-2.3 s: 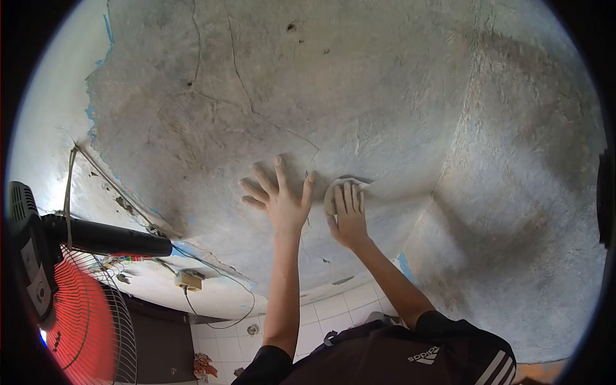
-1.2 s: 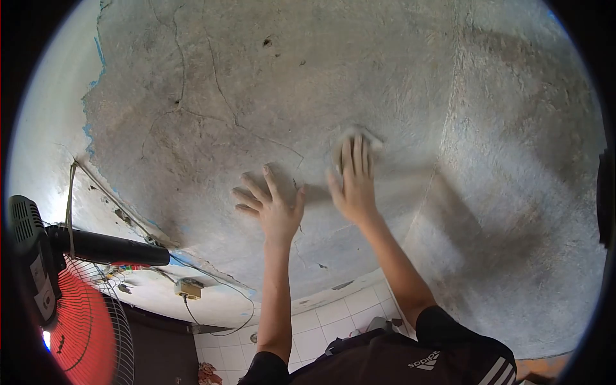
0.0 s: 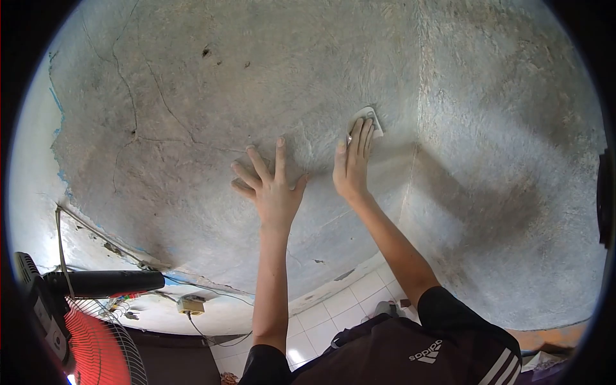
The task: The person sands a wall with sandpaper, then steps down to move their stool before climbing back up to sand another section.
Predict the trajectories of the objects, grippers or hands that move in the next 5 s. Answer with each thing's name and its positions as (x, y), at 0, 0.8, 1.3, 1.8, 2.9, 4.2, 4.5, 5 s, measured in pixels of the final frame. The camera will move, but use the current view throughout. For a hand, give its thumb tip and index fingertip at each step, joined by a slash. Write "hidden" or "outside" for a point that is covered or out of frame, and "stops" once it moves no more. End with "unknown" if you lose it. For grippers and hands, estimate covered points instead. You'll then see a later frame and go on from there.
folded sheet of sandpaper: (365, 124) (356, 133) (319, 130) (297, 109) (272, 161) (229, 205) (155, 181) (171, 174)
right hand: (335, 147)/(361, 124) (329, 158)/(348, 132) (312, 163)/(313, 125) (319, 135)/(302, 92) (304, 143)/(296, 111) (270, 141)/(258, 116) stops

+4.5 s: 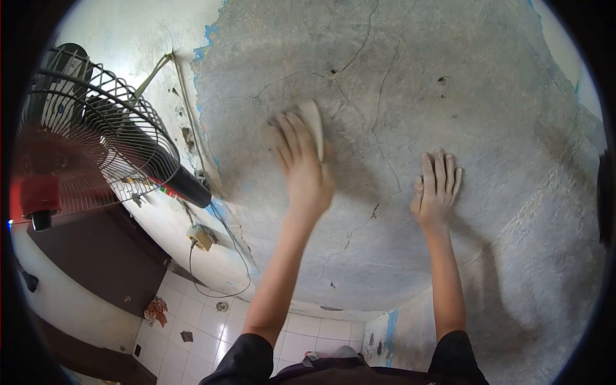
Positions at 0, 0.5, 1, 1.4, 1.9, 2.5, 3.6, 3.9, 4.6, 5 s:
folded sheet of sandpaper: (303, 125) (327, 135) (339, 171) (317, 147) (303, 148) (333, 200) (290, 189) (281, 178) (334, 212) (326, 208)
left hand: (319, 162)/(296, 124) (331, 162)/(320, 123) (342, 194)/(330, 159) (331, 174)/(305, 139) (323, 181)/(295, 150) (340, 221)/(323, 189) (307, 206)/(280, 183) (302, 200)/(275, 174) (333, 228)/(321, 198) (326, 223)/(313, 195)
right hand: (419, 180)/(424, 155) (421, 181)/(425, 155) (422, 182)/(426, 157) (421, 195)/(428, 174) stops

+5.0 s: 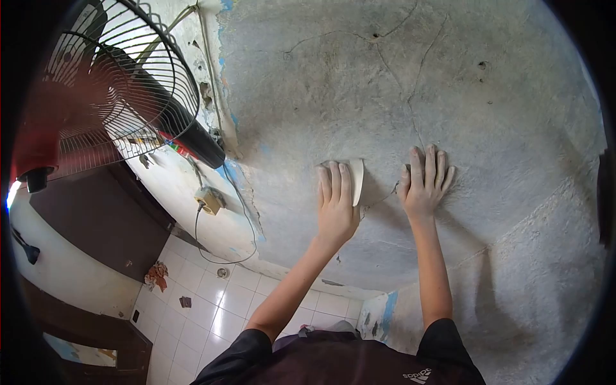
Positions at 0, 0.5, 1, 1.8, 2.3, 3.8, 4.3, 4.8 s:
folded sheet of sandpaper: (347, 177) (344, 168) (327, 140) (363, 172) (376, 186) (483, 173) (498, 203) (508, 206)
left hand: (345, 193)/(335, 162) (346, 190)/(335, 155) (331, 166)/(320, 128) (366, 200)/(359, 170) (372, 220)/(357, 182) (414, 189)/(410, 155) (422, 202)/(415, 165) (436, 214)/(427, 177)
right hand: (404, 168)/(411, 148) (406, 169)/(412, 150) (406, 171)/(412, 151) (366, 196)/(371, 177) (389, 196)/(391, 180) (457, 177)/(481, 161) (473, 196)/(496, 190) (485, 199)/(508, 196)

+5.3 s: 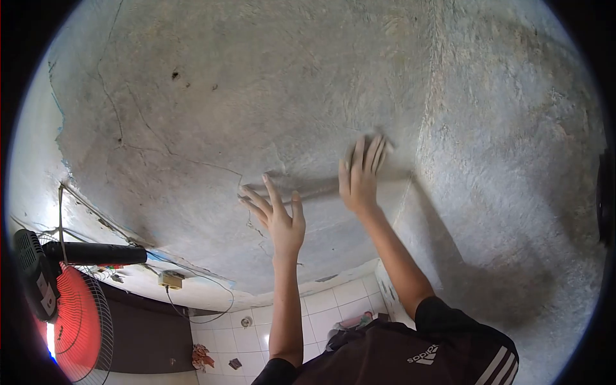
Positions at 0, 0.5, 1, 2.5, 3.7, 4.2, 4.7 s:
folded sheet of sandpaper: (370, 149) (366, 131) (339, 152) (292, 203) (296, 144) (302, 160) (294, 149)
right hand: (344, 164)/(361, 138) (334, 155)/(357, 121) (307, 178)/(320, 144) (274, 222)/(276, 199) (269, 179)/(282, 141) (274, 188)/(286, 156) (268, 180)/(281, 143)

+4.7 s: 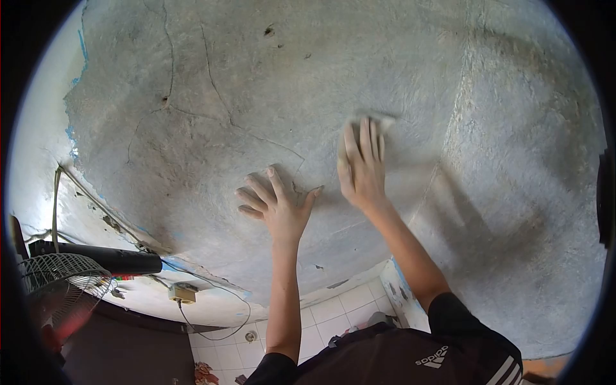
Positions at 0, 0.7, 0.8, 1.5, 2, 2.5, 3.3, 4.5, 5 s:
folded sheet of sandpaper: (367, 132) (358, 145) (352, 174) (392, 149) (396, 148) (393, 152) (369, 153) (369, 195) (393, 185)
left hand: (319, 193)/(265, 171) (313, 195)/(265, 172) (315, 194)/(268, 171) (317, 195)/(267, 173) (316, 196)/(268, 173) (314, 196)/(267, 173) (315, 195)/(266, 173) (332, 209)/(289, 188) (352, 210)/(316, 206)
right hand: (339, 162)/(350, 126) (324, 175)/(341, 140) (324, 198)/(339, 167) (366, 160)/(387, 137) (368, 156)/(392, 138) (367, 161)/(386, 137) (340, 175)/(353, 148) (351, 210)/(361, 188) (374, 202)/(384, 179)

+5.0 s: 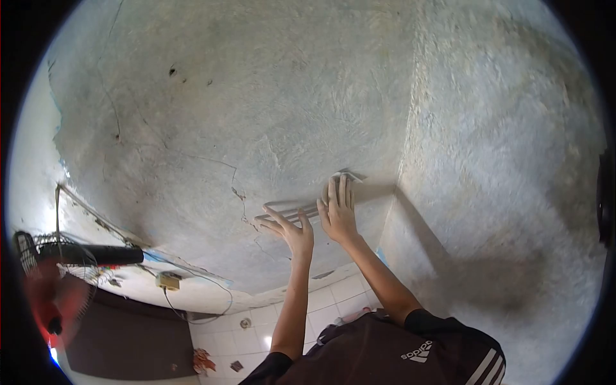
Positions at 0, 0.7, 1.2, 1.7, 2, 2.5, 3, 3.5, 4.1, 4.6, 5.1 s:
folded sheet of sandpaper: (343, 185) (374, 163) (353, 153) (326, 146) (321, 152) (325, 126) (272, 133) (182, 156) (205, 218) (219, 222) (280, 209)
left hand: (301, 210)/(262, 207) (317, 209)/(281, 208) (306, 210)/(281, 207) (239, 201)/(208, 196) (248, 203)/(215, 193) (269, 203)/(235, 191) unknown
right hand: (322, 203)/(333, 179) (350, 175)/(366, 152) (327, 171)/(347, 145) (308, 170)/(311, 143) (302, 174)/(298, 151) (306, 150)/(308, 119) (261, 162)/(252, 133) (198, 184)/(168, 168) (209, 233)/(187, 218) (219, 239)/(203, 222) (265, 220)/(268, 200)

